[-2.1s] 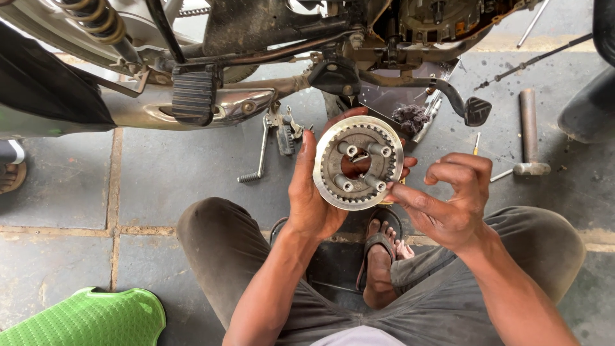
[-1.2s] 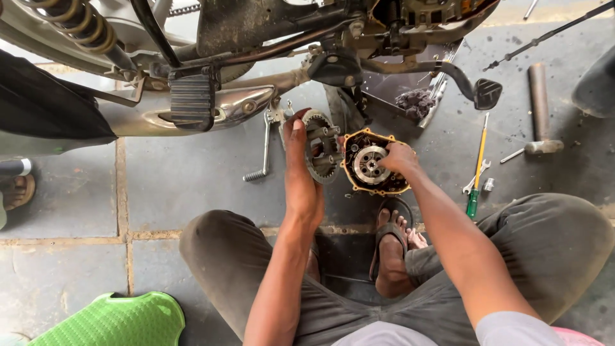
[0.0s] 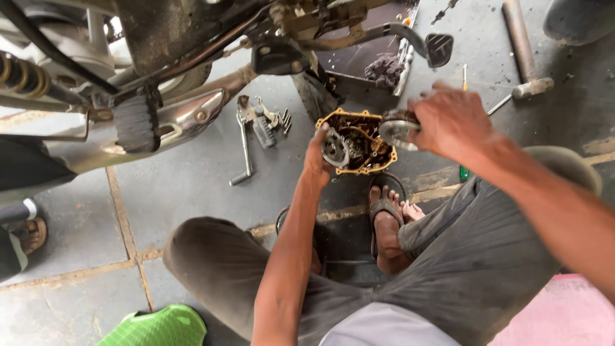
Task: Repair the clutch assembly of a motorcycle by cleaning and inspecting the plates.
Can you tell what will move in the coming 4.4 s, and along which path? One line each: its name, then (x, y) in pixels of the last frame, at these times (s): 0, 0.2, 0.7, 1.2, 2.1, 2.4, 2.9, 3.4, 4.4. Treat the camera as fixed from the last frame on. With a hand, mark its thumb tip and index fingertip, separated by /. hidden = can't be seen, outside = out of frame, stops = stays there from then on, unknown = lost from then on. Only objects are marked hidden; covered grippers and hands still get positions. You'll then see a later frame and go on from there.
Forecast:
clutch pressure plate with four posts: (334, 149) (345, 153) stops
silver splined clutch hub with four holes: (399, 133) (400, 142) (389, 131) (322, 172) (336, 184) (332, 175) stops
stack of dark clutch plates: (400, 119) (399, 127) (390, 121) (317, 179) (327, 184) (326, 174) (325, 171) stops
left hand: (325, 126)/(331, 131) (333, 135)/(338, 139) (336, 129)/(330, 129) (287, 161)/(321, 146) (280, 164)/(324, 138) (338, 181)/(326, 147) (347, 177)/(331, 151) (347, 181)/(331, 151) (346, 174)/(332, 150)
right hand: (413, 138)/(421, 113) (410, 146)/(411, 120) (401, 142)/(405, 114) (341, 207)/(332, 178) (348, 219)/(312, 147) (355, 212)/(322, 140) (356, 213)/(318, 142) stops

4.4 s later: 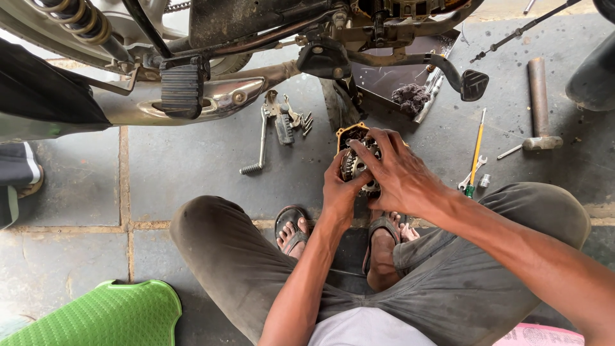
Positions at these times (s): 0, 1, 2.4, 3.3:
silver splined clutch hub with four holes: (357, 166) (357, 165) (355, 163) (321, 147)
stack of dark clutch plates: (355, 164) (362, 160) (359, 156) (387, 160)
left hand: (371, 173)/(360, 148) (371, 173)/(352, 143) (362, 171)/(347, 139) (273, 148)/(301, 131)
right hand: (374, 208)/(353, 139) (377, 187)/(353, 148) (368, 202)/(344, 150) (389, 188)/(380, 138)

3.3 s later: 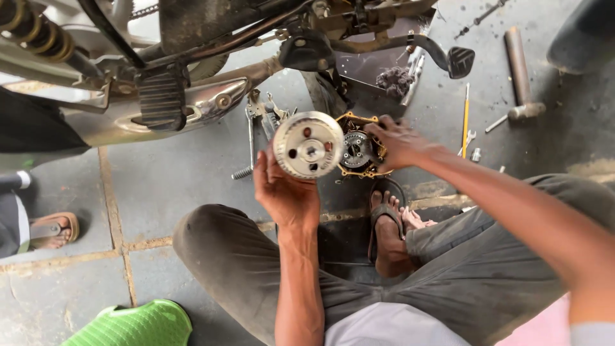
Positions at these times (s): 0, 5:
silver splined clutch hub with four holes: (309, 147) (379, 192)
left hand: (261, 155)/(287, 133) (379, 197)/(346, 157)

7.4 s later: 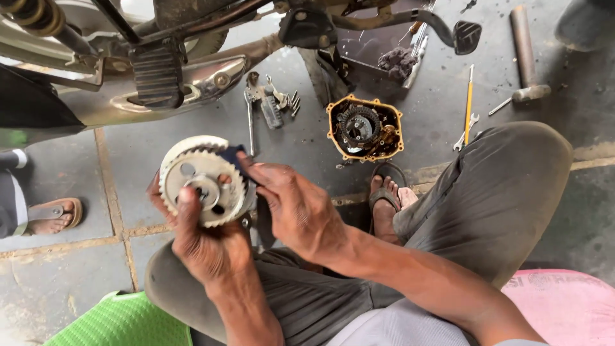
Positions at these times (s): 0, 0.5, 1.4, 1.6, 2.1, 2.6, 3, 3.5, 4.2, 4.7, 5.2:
silver splined clutch hub with four holes: (202, 184) (176, 179) (239, 176) (258, 174) (272, 184) (274, 189) (276, 191) (297, 195) (308, 215) (306, 220) (307, 229)
blue and white cleaning rag: (238, 163) (277, 183) hidden hidden (220, 210) stops
left hand: (187, 193)/(162, 176) (157, 191)/(132, 181) (223, 184)/(209, 154) (241, 183)/(227, 153) (255, 193)/(251, 151) (256, 196)/(258, 152) (257, 201)/(262, 154) (267, 196)/(289, 157) (273, 223)/(308, 163) (272, 236)/(309, 168) (272, 254)/(312, 176)
right hand: (260, 188)/(261, 169) (267, 192)/(257, 186) (340, 135)/(336, 122) (342, 148)/(337, 136) (329, 190)/(326, 187) (332, 190)/(337, 196) (336, 188)/(342, 199) (344, 200)/(355, 209) (372, 219)/(400, 231) (359, 243)/(364, 259) (370, 249)/(378, 263)

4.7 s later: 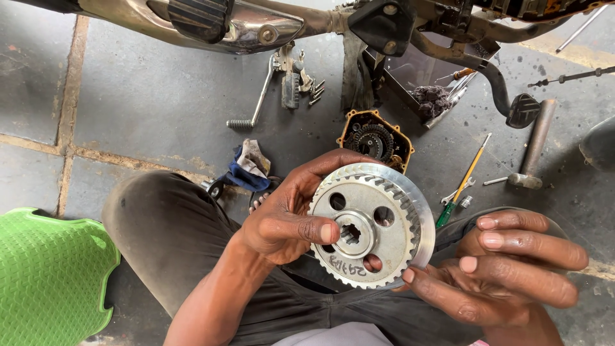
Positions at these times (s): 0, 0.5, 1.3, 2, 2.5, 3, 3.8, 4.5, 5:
silver splined clutch hub with four holes: (367, 227) (368, 238) (363, 258) (367, 201) (366, 181) (369, 180) (376, 191) (361, 202) (364, 206)
left hand: (334, 234)/(378, 166) (330, 257)/(380, 178) (323, 300)/(365, 216) (353, 240)/(363, 152) (359, 211)/(359, 132) (368, 211)/(358, 134) (375, 233)/(369, 154) (332, 202)/(362, 146) (339, 201)/(370, 152)
right hand: (400, 268)/(414, 292) (402, 276)/(424, 301) (424, 268)/(460, 271) (414, 235)/(412, 203) (403, 215)/(404, 193) (410, 206)/(404, 184) (416, 212)/(414, 184) (411, 243)/(438, 231) (398, 238)/(416, 224)

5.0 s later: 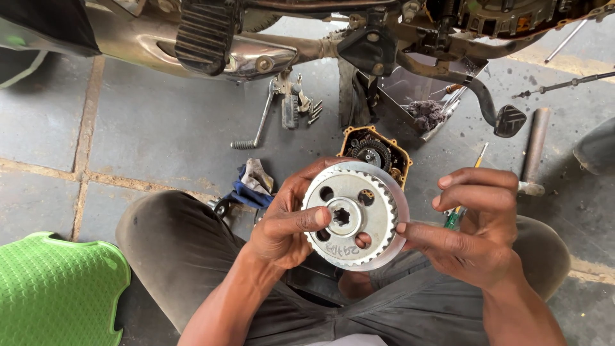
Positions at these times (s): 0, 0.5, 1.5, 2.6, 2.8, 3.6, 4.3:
silver splined clutch hub with four holes: (352, 216) (358, 214) (358, 215) (369, 195) (369, 193) (378, 199) (369, 188)
left hand: (326, 212)/(357, 167) (332, 197)/(361, 170) (332, 199)/(361, 171) (344, 168)/(372, 186) (345, 168)/(373, 192) (343, 164)/(383, 235) (352, 225)/(361, 153)
right hand: (387, 245)/(400, 231) (397, 229)/(404, 232) (389, 245)/(406, 234) (417, 193)/(411, 195) (411, 193)/(413, 193) (411, 187)/(409, 180) (414, 204)/(416, 210)

